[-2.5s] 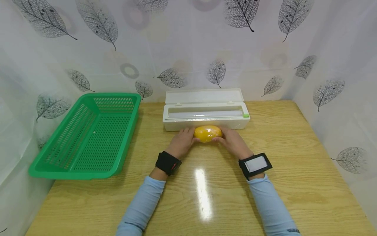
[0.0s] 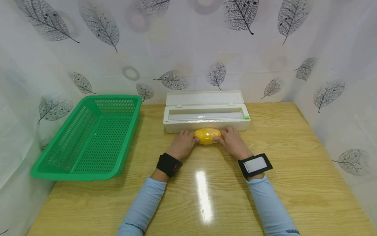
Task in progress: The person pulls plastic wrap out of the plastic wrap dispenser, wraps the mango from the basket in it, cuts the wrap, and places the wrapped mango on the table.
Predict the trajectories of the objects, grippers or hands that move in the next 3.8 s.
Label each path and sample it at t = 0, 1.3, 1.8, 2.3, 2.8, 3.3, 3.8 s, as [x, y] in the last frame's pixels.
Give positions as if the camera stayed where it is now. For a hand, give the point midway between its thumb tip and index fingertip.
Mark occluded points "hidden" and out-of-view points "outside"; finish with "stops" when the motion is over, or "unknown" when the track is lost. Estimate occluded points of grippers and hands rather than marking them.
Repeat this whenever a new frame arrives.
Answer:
right hand: [216, 137] [215, 135] [217, 134] [225, 129] [226, 135] [231, 131] [230, 141]

